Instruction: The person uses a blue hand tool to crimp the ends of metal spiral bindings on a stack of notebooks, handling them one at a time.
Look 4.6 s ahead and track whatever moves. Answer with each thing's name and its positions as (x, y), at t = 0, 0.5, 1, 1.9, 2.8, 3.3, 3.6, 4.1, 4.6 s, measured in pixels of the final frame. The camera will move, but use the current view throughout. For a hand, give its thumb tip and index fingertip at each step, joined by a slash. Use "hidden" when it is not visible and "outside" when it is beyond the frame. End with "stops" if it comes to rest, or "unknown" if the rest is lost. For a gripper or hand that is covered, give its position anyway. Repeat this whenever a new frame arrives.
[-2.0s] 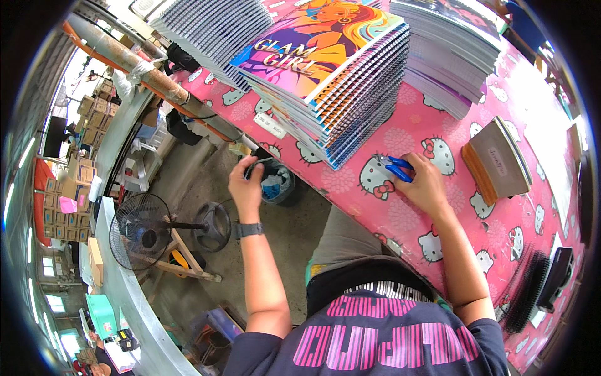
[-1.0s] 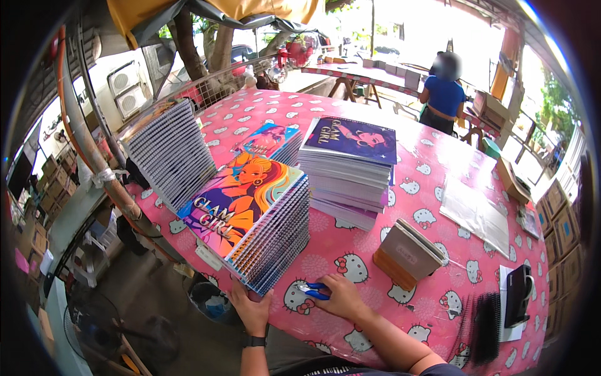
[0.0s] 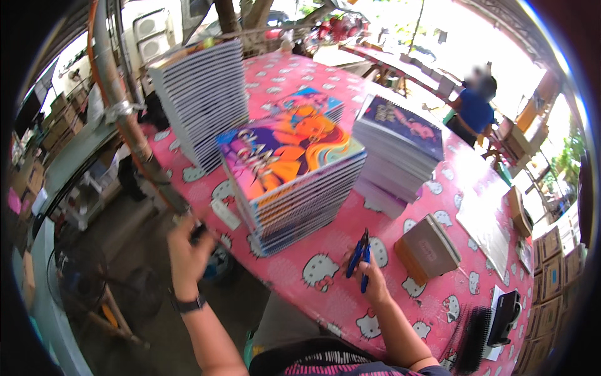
blue-handled cutting pliers: (362, 256) (290, 236) (283, 237) (269, 271) (295, 275) stops
left hand: (213, 234)/(210, 217) (305, 127)/(275, 105) (305, 130)/(276, 108) (300, 132)/(274, 108) (309, 104)/(298, 114) (300, 104)/(294, 103) (309, 111)/(294, 109) (312, 105)/(290, 116) (317, 113)/(291, 115)
right hand: (360, 264)/(351, 246) (294, 256)/(302, 219) (287, 252)/(292, 220) (269, 286)/(262, 258) (306, 276)/(288, 274) stops

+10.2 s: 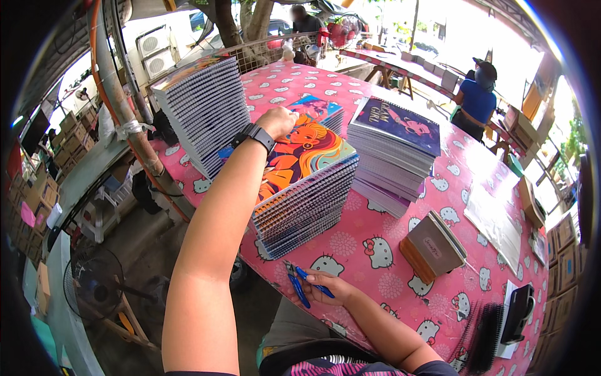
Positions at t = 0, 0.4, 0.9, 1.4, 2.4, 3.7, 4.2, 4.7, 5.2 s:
blue-handled cutting pliers: (299, 279) (299, 279) (303, 278) (305, 273) (297, 248) (291, 242) (288, 243) (292, 257) (287, 246)

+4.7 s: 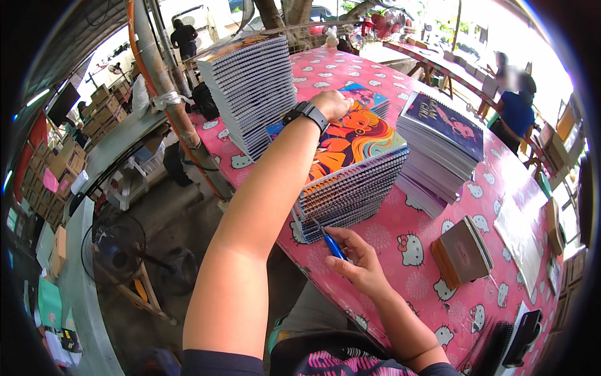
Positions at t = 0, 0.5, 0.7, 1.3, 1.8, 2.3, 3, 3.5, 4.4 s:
blue-handled cutting pliers: (331, 243) (328, 231) (326, 228) (330, 231) (326, 231) (325, 233) stops
right hand: (327, 261)/(330, 231) (329, 247)/(336, 213) (327, 243)/(334, 212) (330, 247)/(339, 216) (326, 243)/(333, 214) (329, 247)/(334, 217) (329, 247)/(334, 221) (324, 253)/(331, 224) (326, 248)/(331, 222)

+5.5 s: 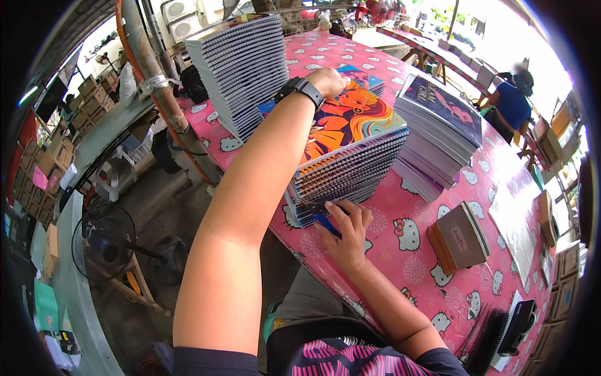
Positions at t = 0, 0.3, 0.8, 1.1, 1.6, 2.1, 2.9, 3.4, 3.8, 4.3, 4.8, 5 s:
blue-handled cutting pliers: (323, 219) (317, 232) (334, 254) (336, 241) (319, 223) (320, 218) (313, 222) (325, 226) (323, 226) (317, 223) (318, 221) (318, 228)
right hand: (321, 226)/(328, 204) (326, 246)/(323, 230) (334, 267)/(344, 240) (332, 254)/(333, 231) (315, 230)/(323, 204) (316, 223)/(320, 201) (304, 227)/(317, 205) (329, 218)/(316, 218) (320, 236)/(321, 210) (314, 232)/(319, 207) (314, 229)/(317, 205) (315, 227)/(311, 213)

